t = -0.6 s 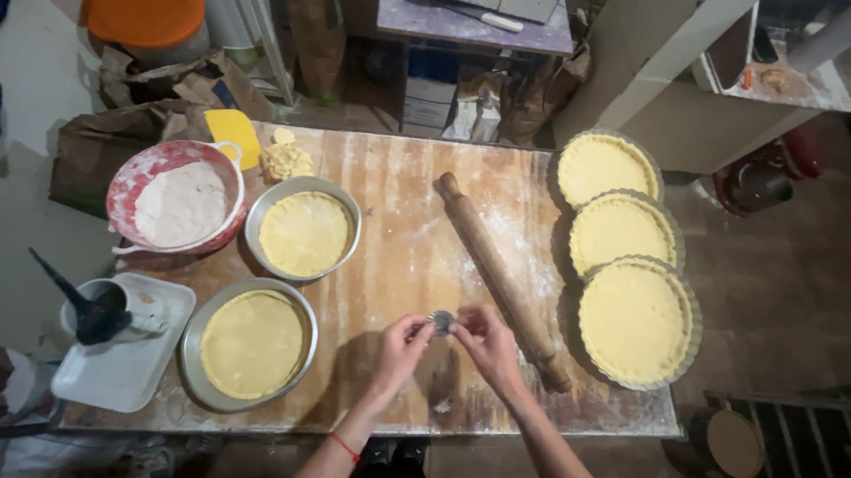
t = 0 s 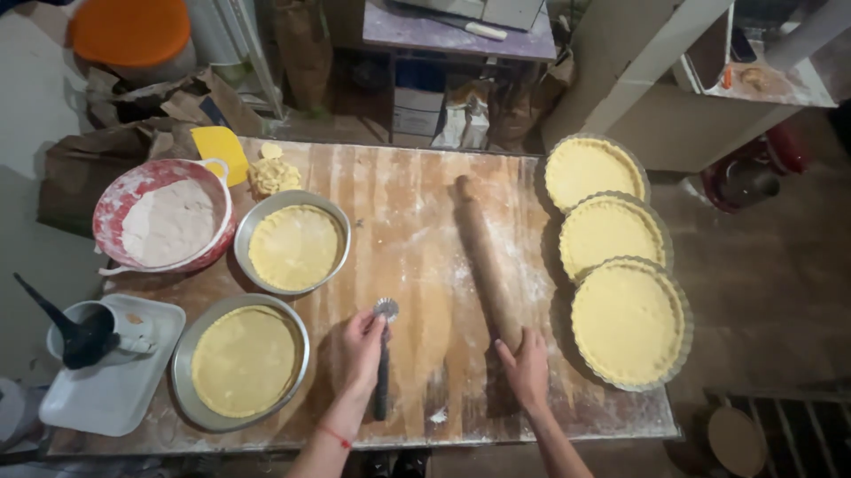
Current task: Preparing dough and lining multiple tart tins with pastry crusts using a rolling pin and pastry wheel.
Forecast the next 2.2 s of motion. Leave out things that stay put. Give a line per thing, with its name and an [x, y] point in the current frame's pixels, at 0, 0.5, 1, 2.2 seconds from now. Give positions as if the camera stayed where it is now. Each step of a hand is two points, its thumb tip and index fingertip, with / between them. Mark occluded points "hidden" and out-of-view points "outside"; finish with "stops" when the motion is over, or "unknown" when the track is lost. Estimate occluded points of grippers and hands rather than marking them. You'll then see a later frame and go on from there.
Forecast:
wooden rolling pin: [489, 272] [535, 277] [533, 274] [535, 286]
black-handled pastry wheel: [383, 358] [501, 321] [502, 325] [504, 314]
left hand: [384, 318]/[383, 313] [496, 279]/[490, 273] [500, 350]/[498, 331] [442, 330]/[416, 272]
right hand: [499, 342]/[522, 328] [530, 346]/[559, 334] [520, 359]/[519, 336] [435, 320]/[448, 272]

